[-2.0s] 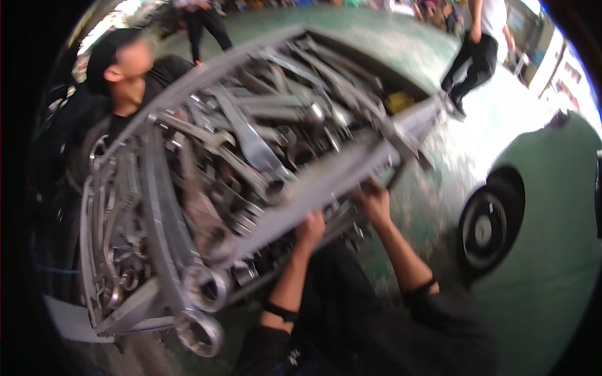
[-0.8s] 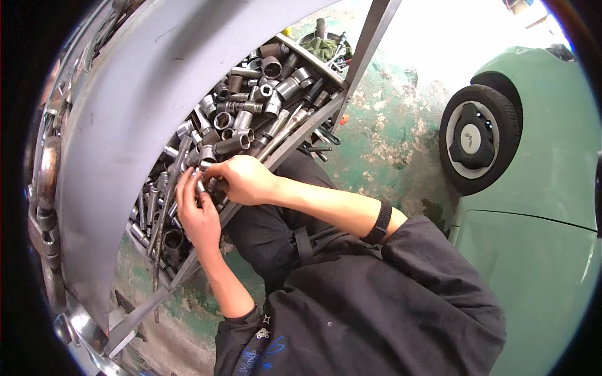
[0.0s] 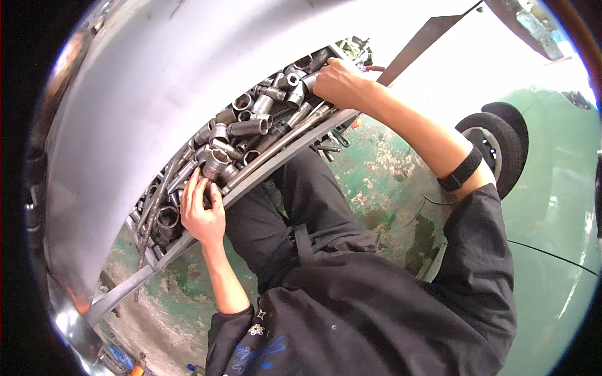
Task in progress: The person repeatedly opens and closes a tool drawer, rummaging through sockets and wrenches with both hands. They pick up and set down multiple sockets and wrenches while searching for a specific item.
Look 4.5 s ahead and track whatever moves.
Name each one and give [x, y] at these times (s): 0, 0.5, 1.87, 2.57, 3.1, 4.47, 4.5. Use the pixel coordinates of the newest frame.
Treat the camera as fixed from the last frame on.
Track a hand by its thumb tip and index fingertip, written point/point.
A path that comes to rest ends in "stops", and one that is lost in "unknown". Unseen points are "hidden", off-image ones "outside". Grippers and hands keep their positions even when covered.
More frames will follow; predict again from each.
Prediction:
black deep socket: hidden [279, 130] [194, 171] stops
silver socket with adapter: hidden hidden hidden [272, 125] [306, 123] stops
left hand: [211, 185]/[204, 178] [238, 185]/[215, 166] [198, 169]/[187, 159] [193, 172]/[185, 163] stops
right hand: [333, 91]/[332, 91] [309, 120]/[296, 100] [300, 109]/[315, 101] [289, 99]/[288, 95] [299, 88]/[292, 81] [281, 99]/[282, 86] [280, 102]/[281, 87]

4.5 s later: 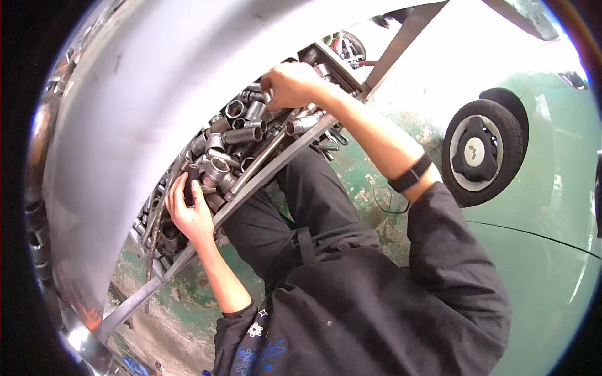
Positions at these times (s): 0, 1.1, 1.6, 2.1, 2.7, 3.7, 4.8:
right hand: [273, 106]/[274, 91] [270, 79]/[268, 73] [277, 93]/[274, 86] [292, 61]/[292, 55] [259, 79]/[258, 74] [267, 155]/[264, 131] [277, 78]/[279, 64]

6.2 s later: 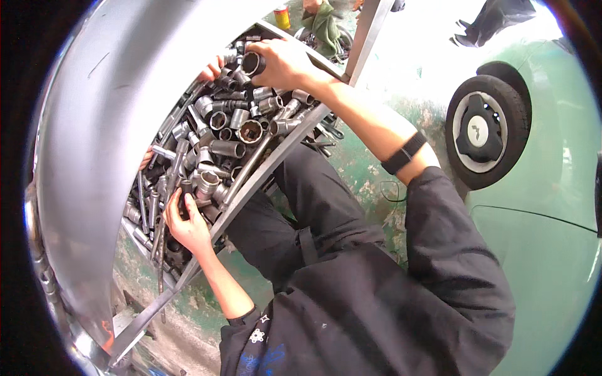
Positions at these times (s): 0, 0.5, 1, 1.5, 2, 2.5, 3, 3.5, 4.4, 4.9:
large twelve-point socket: [252, 64] [237, 153] [238, 154] [256, 133] [256, 133] [256, 133] [256, 133] [256, 133] [256, 133] hidden
dull grey socket: hidden hidden hidden hidden [296, 71] [306, 170] [287, 166] [293, 177] [286, 96] hidden
right hand: [254, 79]/[249, 55] [235, 152]/[228, 128] [245, 158]/[238, 138] [289, 101]/[284, 91] [299, 86]/[292, 62] [341, 151]/[290, 140] [315, 161]/[270, 142] [316, 200]/[284, 145] [288, 109]/[279, 84] [249, 175]/[218, 157]

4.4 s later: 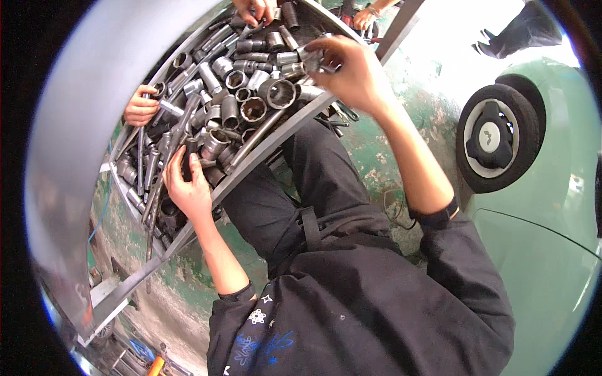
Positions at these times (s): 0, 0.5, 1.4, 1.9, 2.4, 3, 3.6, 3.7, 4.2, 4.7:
wide steel socket: [214, 144] [214, 144] [214, 144] [214, 144] [214, 144] [214, 144] [214, 144] [214, 144] [236, 153] [183, 125]
left hand: [192, 156]/[182, 147] [198, 152]/[188, 146] [232, 148]/[217, 126] [174, 170]/[156, 167] [198, 174]/[180, 167] [225, 132]/[208, 116] [212, 92]/[201, 83] [214, 117]/[204, 104] [242, 150]/[227, 154] [173, 123]/[176, 127]
right hand: [315, 75]/[309, 49] [261, 140]/[231, 117] [260, 65]/[243, 51] [232, 130]/[212, 114] [247, 143]/[235, 128] [252, 114]/[237, 102] [256, 138]/[247, 115] [253, 128]/[243, 103] [249, 92]/[245, 90] [252, 96]/[239, 94]

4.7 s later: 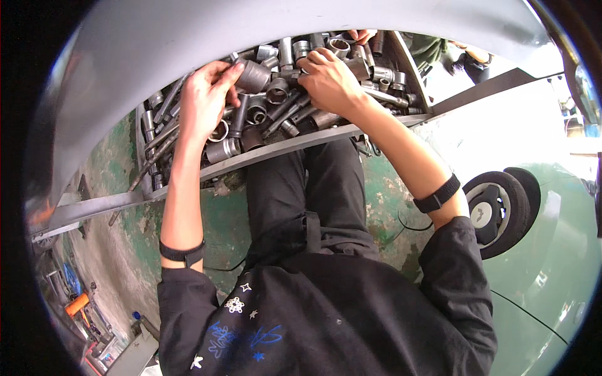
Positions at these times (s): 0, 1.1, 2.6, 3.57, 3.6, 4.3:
large dark steel socket: hidden hidden hidden [265, 126] [278, 117] hidden
left hand: [243, 69]/[239, 76] [216, 156]/[206, 146] [253, 136]/[236, 138] [203, 160]/[183, 138] [204, 159]/[183, 138] [191, 160]/[176, 164]
right hand: [314, 89]/[304, 82] [267, 121]/[264, 114] [248, 120]/[222, 116] [286, 132]/[281, 118] [298, 129]/[296, 113] [245, 130]/[239, 126]

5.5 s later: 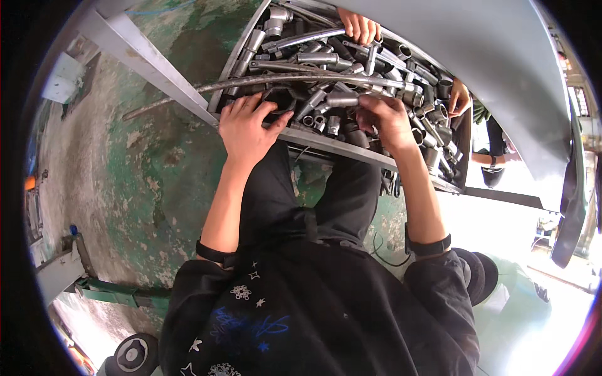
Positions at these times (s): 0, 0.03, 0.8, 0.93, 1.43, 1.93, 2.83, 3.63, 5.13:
large black hex socket: [279, 101] [280, 101] [289, 103] [289, 103] [289, 103] [289, 103] [319, 106] hidden hidden
steel deep socket: [342, 99] [348, 96] [349, 143] [344, 143] [321, 167] [346, 138] hidden hidden hidden
left hand: [286, 114]/[270, 108] [286, 114]/[270, 108] [337, 165]/[334, 126] [332, 161]/[329, 125] [322, 162]/[325, 138] [316, 154]/[316, 131] [259, 145]/[247, 118] [265, 142]/[249, 119] [174, 152]/[177, 141]
right hand: [358, 103]/[355, 105] [366, 100]/[358, 105] [380, 120]/[363, 145] [360, 126]/[354, 143] [320, 179]/[337, 169] [341, 146]/[350, 124] [335, 123]/[340, 107] [304, 118]/[301, 112] [356, 141]/[363, 131]

